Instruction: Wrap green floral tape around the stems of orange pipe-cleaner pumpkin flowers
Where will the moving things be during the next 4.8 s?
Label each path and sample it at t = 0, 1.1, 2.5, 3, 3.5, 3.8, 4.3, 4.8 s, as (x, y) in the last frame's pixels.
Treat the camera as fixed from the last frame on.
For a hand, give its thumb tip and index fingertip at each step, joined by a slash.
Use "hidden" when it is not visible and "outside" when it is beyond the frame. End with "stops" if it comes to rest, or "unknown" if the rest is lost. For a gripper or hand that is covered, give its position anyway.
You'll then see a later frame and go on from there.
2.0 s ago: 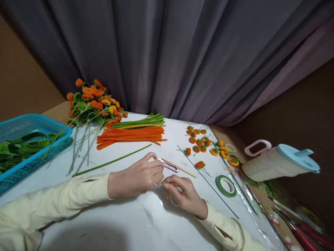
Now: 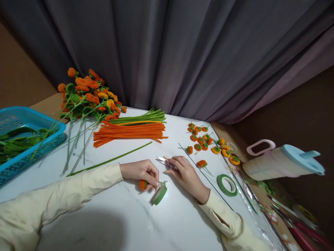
small pink thread snips: (167, 163) (180, 184) (173, 181) (173, 180) (173, 179) (174, 177) stops
left hand: (162, 187)/(155, 190) (163, 183)/(159, 193) (163, 181)/(156, 189) (163, 179)/(157, 189) (164, 179)/(158, 187) (164, 175)/(158, 184) stops
right hand: (167, 170)/(166, 162) (181, 189)/(183, 189) (169, 180)/(175, 185) (169, 179)/(175, 183) (170, 179)/(175, 182) (168, 175)/(176, 181) (169, 173)/(175, 179) (168, 172)/(175, 178)

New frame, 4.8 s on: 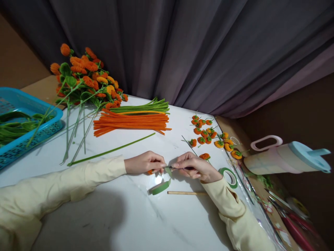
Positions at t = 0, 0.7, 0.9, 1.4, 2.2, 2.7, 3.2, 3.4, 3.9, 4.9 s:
orange pipe-cleaner pumpkin flower: (150, 172) (153, 164) (153, 165) stops
small pink thread snips: (181, 168) (184, 163) (192, 158) (184, 164) (179, 170) (179, 170) (179, 169) (180, 169) (179, 170) (184, 166)
right hand: (173, 165)/(180, 171) (183, 167)/(186, 166) (187, 160)/(191, 163) (183, 167)/(184, 169) (177, 169)/(181, 173) (176, 169)/(183, 174) (174, 168)/(181, 173) (175, 169)/(181, 174) (175, 171)/(181, 173) (184, 169)/(179, 168)

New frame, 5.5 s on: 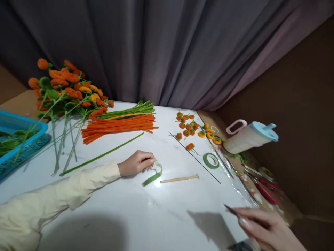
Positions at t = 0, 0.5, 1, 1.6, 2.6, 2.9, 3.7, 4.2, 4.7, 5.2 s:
small pink thread snips: (236, 214) outside outside outside outside outside outside stops
right hand: (236, 219)/(229, 214) outside outside outside outside outside outside stops

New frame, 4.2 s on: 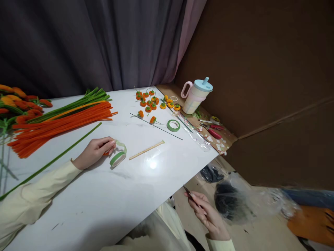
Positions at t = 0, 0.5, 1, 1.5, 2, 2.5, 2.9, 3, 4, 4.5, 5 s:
small pink thread snips: (193, 199) (193, 198) (193, 198) (203, 202) (135, 141) (123, 132) (122, 134) stops
right hand: (193, 193)/(187, 196) (192, 193)/(187, 196) (192, 193)/(187, 196) (203, 195)/(199, 198) (138, 140)/(141, 142) (121, 132)/(128, 133) (120, 133)/(127, 135) (119, 134)/(127, 135) stops

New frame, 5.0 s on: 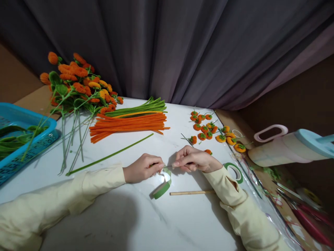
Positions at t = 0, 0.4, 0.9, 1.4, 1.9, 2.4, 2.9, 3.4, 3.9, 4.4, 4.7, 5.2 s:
small pink thread snips: (176, 166) (175, 166) (176, 165) (176, 165) (176, 166) (175, 166) (175, 166) (167, 153) (165, 150) stops
left hand: (164, 164)/(159, 175) (164, 165)/(159, 175) (164, 164)/(158, 175) (165, 165)/(158, 176) (164, 166)/(158, 176) (163, 166)/(158, 176) (164, 164)/(157, 175) (165, 161)/(159, 170) (164, 160)/(159, 169) (164, 161)/(158, 171) (164, 165)/(158, 173) (164, 160)/(156, 168)
right hand: (173, 165)/(176, 168) (173, 167)/(179, 169) (174, 164)/(175, 168) (174, 164)/(173, 169) (173, 165)/(173, 170) (173, 164)/(172, 170) (172, 165)/(172, 170) (165, 157)/(165, 153) (164, 156)/(161, 151) (161, 163)/(165, 173) (164, 167)/(167, 176) (171, 165)/(168, 169)

